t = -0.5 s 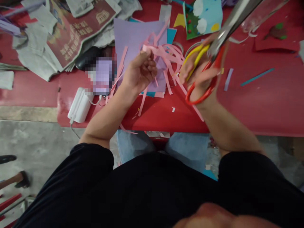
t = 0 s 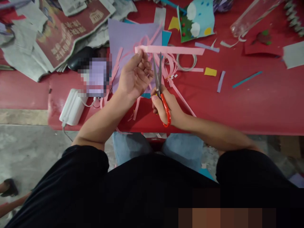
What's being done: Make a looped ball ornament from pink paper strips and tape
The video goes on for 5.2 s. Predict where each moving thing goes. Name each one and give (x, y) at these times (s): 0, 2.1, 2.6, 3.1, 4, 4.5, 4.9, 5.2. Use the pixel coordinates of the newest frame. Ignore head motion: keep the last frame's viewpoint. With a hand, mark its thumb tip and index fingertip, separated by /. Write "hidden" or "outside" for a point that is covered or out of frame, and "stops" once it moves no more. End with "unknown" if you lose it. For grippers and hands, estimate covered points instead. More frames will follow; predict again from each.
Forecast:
red and yellow scissors: (160, 92) (164, 81) (163, 80) (209, 41) (206, 56) stops
pink paper strip bundle: (164, 60) hidden (154, 61) (157, 63) (154, 60) (139, 40) (140, 35) (141, 37)
right hand: (151, 96)/(152, 97) (156, 82)/(155, 88) (156, 82)/(155, 85) (202, 39)/(201, 43) (172, 86)/(176, 84) (159, 76)/(163, 73) (159, 79)/(161, 73) (159, 81)/(161, 75)

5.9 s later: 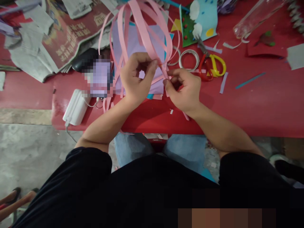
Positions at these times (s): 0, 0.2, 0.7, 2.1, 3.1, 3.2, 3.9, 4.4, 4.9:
pink paper strip bundle: (145, 38) (146, 38) (149, 36) (175, 6) outside outside (171, 6) (164, 5) (163, 20)
left hand: (155, 64)/(150, 62) (156, 69)/(152, 63) (159, 72)/(152, 60) (114, 53)/(110, 18) (166, 96)/(170, 70) unknown
right hand: (165, 81)/(166, 76) (165, 81)/(167, 76) (165, 81)/(167, 76) (186, 65)/(182, 60) (193, 65)/(183, 61) (194, 64)/(183, 61) (190, 75)/(182, 66) (191, 66)/(182, 63) (178, 64)/(177, 61)

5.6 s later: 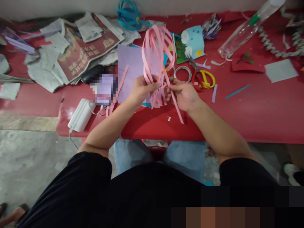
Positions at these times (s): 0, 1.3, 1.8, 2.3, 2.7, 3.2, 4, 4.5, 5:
pink paper strip bundle: (159, 60) (149, 55) (151, 66) (154, 74) (151, 79) (151, 75) stops
white tape roll: (183, 75) (183, 75) (183, 75) (183, 75) (182, 76) (176, 76) (167, 89) (166, 83) (175, 77)
left hand: (162, 84)/(160, 81) (163, 84)/(160, 84) (162, 82)/(158, 85) (148, 77)/(136, 65) (149, 82)/(136, 63) (161, 87)/(163, 76) (160, 81)/(161, 78) (160, 80)/(160, 72) (162, 89)/(163, 79)
right hand: (168, 87)/(167, 81) (161, 93)/(164, 90) (161, 87)/(166, 90) (176, 78)/(178, 81) (179, 84)/(180, 80) (172, 83)/(175, 81) (171, 91)/(169, 76) (172, 91)/(180, 57) (167, 89)/(181, 58)

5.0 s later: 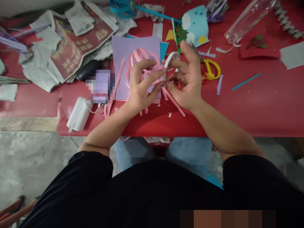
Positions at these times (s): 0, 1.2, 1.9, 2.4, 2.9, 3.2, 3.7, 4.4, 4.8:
pink paper strip bundle: (143, 65) (143, 65) (143, 65) (143, 65) (146, 64) (143, 54) (133, 51) (124, 53) (108, 55)
white tape roll: (171, 67) (171, 67) (189, 48) (182, 65) stops
left hand: (160, 83)/(161, 71) (162, 82)/(161, 80) unknown
right hand: (165, 83)/(180, 45) (166, 82)/(164, 80) (177, 71)/(177, 71) (165, 74)/(173, 74) (165, 85)/(164, 78) (164, 80)/(165, 75) (162, 79)/(165, 76) (160, 82)/(163, 79) (158, 85)/(161, 81)

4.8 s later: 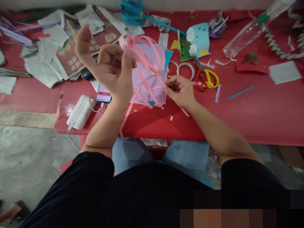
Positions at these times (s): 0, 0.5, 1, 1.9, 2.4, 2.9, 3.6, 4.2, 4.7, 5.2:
pink paper strip bundle: (146, 60) (143, 62) (147, 59) (147, 60) (148, 57) (148, 57) (146, 56) (147, 55) (146, 56) (155, 60)
left hand: (125, 52)/(88, 33) (123, 52)/(89, 34) (153, 76)/(124, 47) unknown
right hand: (164, 89)/(166, 86) (163, 89)/(166, 87) (164, 90)/(167, 86) (164, 92)/(166, 88) (164, 90)/(167, 88) (165, 90)/(167, 87) (164, 90)/(167, 87) (163, 91)/(167, 87) (166, 90)/(168, 87) (170, 86)/(171, 80)

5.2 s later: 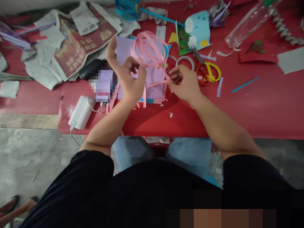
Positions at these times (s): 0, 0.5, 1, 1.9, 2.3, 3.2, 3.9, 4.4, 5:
pink paper strip bundle: (150, 56) (155, 68) (160, 75) stops
left hand: (146, 63)/(123, 43) (139, 63)/(133, 47) (163, 85)/(169, 70) (164, 94)/(174, 72) (166, 93)/(174, 72) (166, 93)/(175, 72) (166, 92)/(175, 71) (165, 93)/(176, 70) (164, 93)/(176, 71)
right hand: (168, 81)/(169, 75) (180, 80)/(183, 67) (171, 77)/(175, 74) (173, 74)/(181, 74) (171, 74)/(179, 71) (171, 75)/(179, 73) (176, 74)/(180, 75) (173, 73)/(183, 71) (174, 70)/(188, 66)

